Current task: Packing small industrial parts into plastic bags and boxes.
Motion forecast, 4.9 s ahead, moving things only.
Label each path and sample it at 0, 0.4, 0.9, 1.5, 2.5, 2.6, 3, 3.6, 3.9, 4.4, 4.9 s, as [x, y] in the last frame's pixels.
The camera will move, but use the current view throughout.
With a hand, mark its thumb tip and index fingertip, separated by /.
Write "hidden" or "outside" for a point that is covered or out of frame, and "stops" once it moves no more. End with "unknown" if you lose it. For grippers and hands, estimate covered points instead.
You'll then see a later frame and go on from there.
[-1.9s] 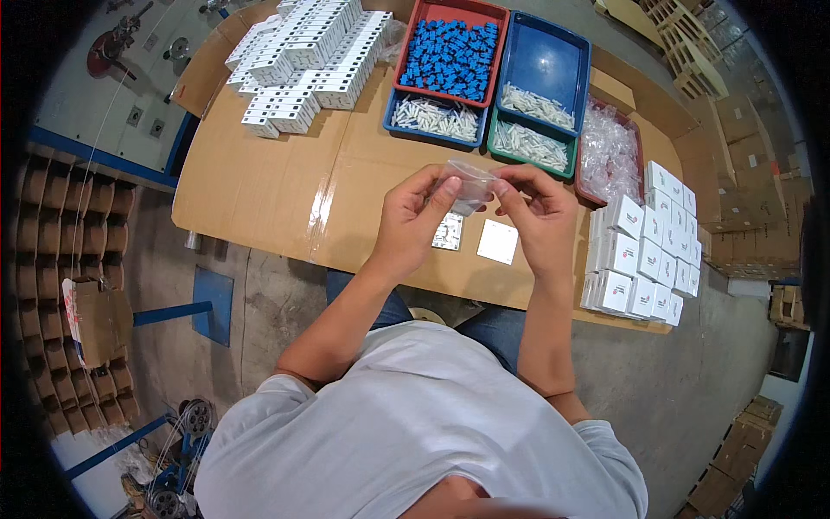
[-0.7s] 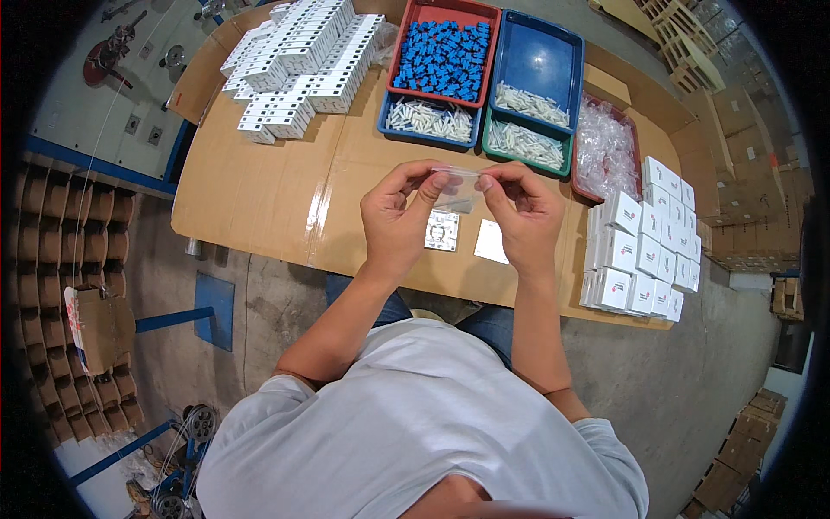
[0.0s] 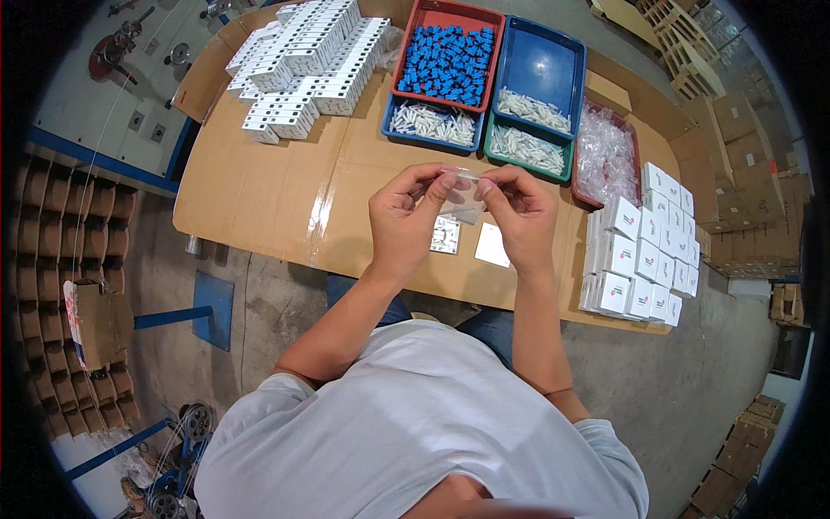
small clear plastic bag of parts: [463, 193] [477, 198] [487, 204] [497, 203] [446, 244] [444, 242] [438, 236] [438, 233] [439, 234] [443, 236] [444, 239]
left hand: [451, 180]/[455, 171] [465, 182]/[469, 176] [481, 184]/[481, 177] [493, 191]/[495, 185] [436, 244]/[441, 242] [435, 247]/[438, 236] [427, 237]/[431, 229] [426, 239]/[429, 230] [428, 239]/[430, 230] [430, 252]/[429, 241] [429, 254]/[432, 242]
right hand: [480, 186]/[480, 180] [494, 186]/[494, 178] [501, 191]/[501, 191] [512, 194]/[514, 197] [458, 247]/[459, 241] [454, 247]/[455, 241] [451, 240]/[452, 236] [451, 239]/[451, 235] [451, 237]/[452, 234] [455, 239]/[457, 236] [460, 250]/[461, 249]

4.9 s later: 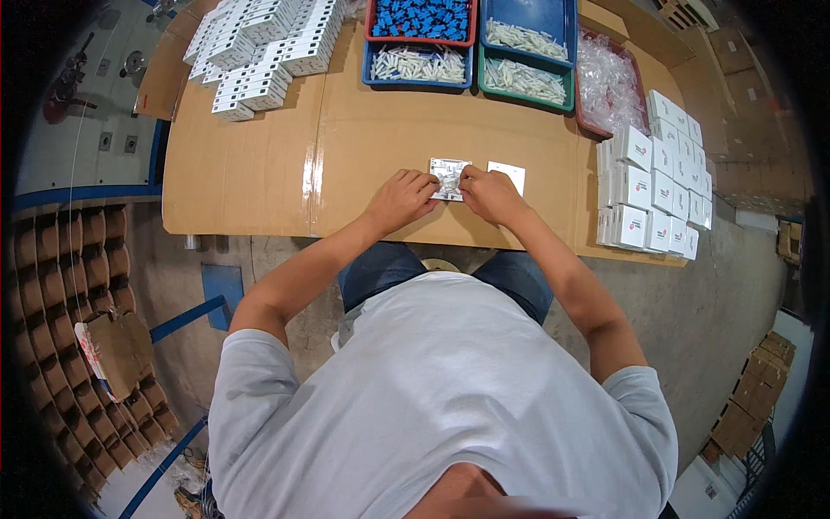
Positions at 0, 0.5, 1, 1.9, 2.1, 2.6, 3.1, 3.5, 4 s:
left hand: [435, 202]/[436, 189] [433, 202]/[437, 187] [434, 206]/[445, 186] [435, 202]/[439, 188] [437, 202]/[439, 189] [437, 202]/[443, 186] [448, 201]/[439, 152] [451, 201]/[432, 153] [451, 201]/[433, 158]
right hand: [467, 194]/[468, 192] [464, 195]/[462, 187] [466, 204]/[459, 190] [466, 195]/[466, 191] [469, 193]/[468, 188] [470, 193]/[469, 189] [479, 179]/[478, 171] [486, 156]/[485, 148] [457, 13]/outside

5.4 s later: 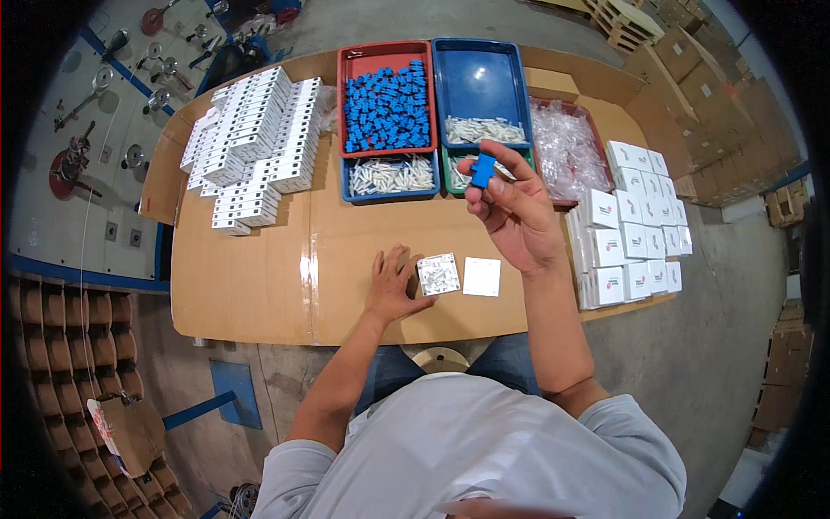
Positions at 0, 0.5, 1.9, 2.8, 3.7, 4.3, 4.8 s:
white square box lid: [481, 276] [481, 276] [481, 276] [481, 276] [482, 279] [477, 293] [483, 289]
small blue plastic connector: [482, 170] [476, 204] [425, 264] stops
right hand: [497, 182]/[481, 140] [506, 192]/[476, 175] [433, 271]/[425, 257] [433, 270]/[428, 254] [489, 285]/[501, 257] [484, 292]/[500, 273] [493, 281]/[501, 258]

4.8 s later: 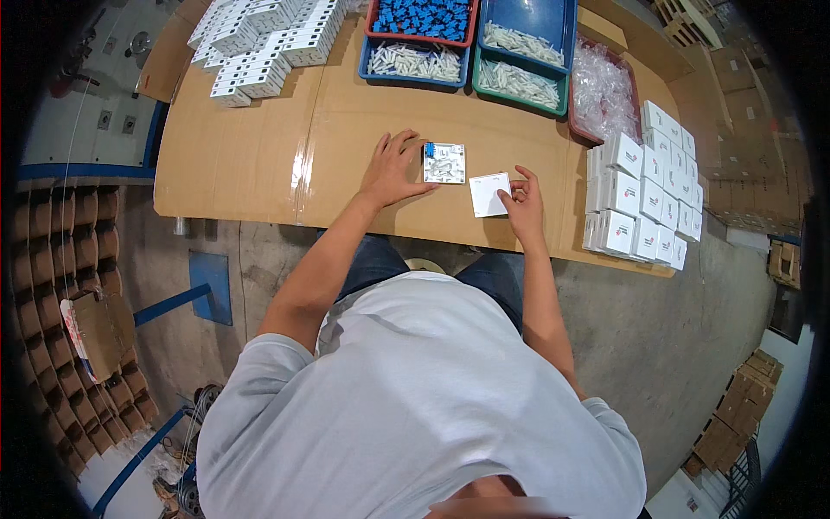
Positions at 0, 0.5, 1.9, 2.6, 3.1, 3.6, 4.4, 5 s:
white square plastic box base: [444, 162] [443, 156] [444, 177] [457, 178] stops
white square box lid: [490, 195] [530, 189] [510, 147] [461, 152] [452, 151] stops
small blue plastic connector: [429, 149] [427, 142] [466, 196] [483, 192] [482, 190] stops
left hand: [433, 186]/[425, 141] [441, 176]/[429, 138] [396, 138]/[455, 149] [423, 132]/[473, 145] [414, 133]/[470, 144] stops
right hand: [500, 193]/[514, 171] [544, 179]/[544, 173] [522, 153]/[527, 135] [488, 163]/[473, 141] [475, 158]/[465, 144] [470, 160]/[461, 147] [469, 157]/[457, 147] [467, 154]/[456, 147]

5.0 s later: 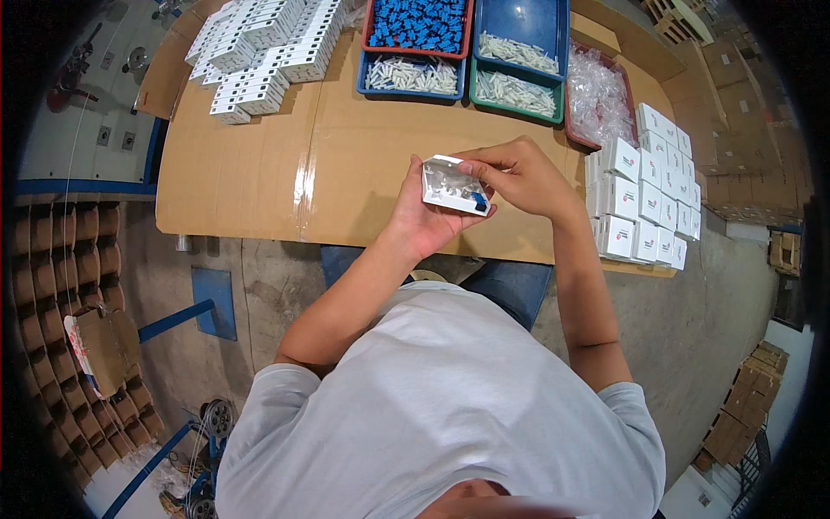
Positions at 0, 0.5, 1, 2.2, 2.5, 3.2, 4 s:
white square box lid: [453, 170] [452, 174] [451, 174] [442, 174] [441, 176] [437, 178] [457, 158]
right hand: [468, 170]/[457, 163] [468, 174]/[456, 165] [465, 173]/[453, 163] [460, 176]/[448, 166] [459, 179]/[448, 170] [455, 183]/[443, 173] [473, 159]/[462, 151]

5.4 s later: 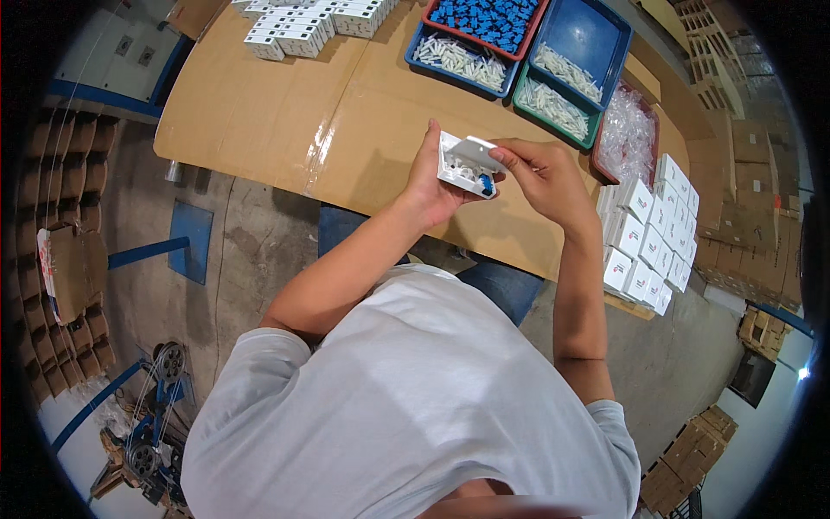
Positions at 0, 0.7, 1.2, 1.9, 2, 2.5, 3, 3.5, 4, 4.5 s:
small clear plastic bag of parts: [463, 170] [480, 162] [485, 159] [487, 152] [485, 154] [488, 150] [488, 154] [487, 157] [488, 161] hidden
white square plastic box base: [466, 171] [479, 164] [486, 160] [488, 155] [488, 156] [491, 154] [490, 157] [489, 160] [490, 164] [479, 162]
white square box lid: [479, 153] [527, 114] [540, 114] [508, 126] [503, 129] [500, 124] [497, 129] [501, 131] [496, 140] [483, 144]
small blue plastic connector: [488, 184] [500, 190] [509, 185] [513, 174] [513, 172] [517, 169] [516, 170] [515, 175] [516, 175] [506, 171]
left hand: [427, 118]/[484, 138] [446, 109]/[509, 134] [451, 109]/[516, 134] [458, 101]/[511, 118] [451, 100]/[512, 120] [455, 98]/[514, 116] [455, 102]/[512, 118] [453, 108]/[513, 122] [458, 118]/[507, 126] [452, 125]/[496, 130]
right hand: [499, 153]/[489, 143] [558, 117]/[547, 108] [553, 130]/[553, 112] [532, 145]/[514, 121] [532, 143]/[514, 124] [532, 131]/[519, 114] [529, 139]/[514, 122] [533, 137]/[515, 123] [526, 149]/[509, 133] [512, 156]/[497, 139]

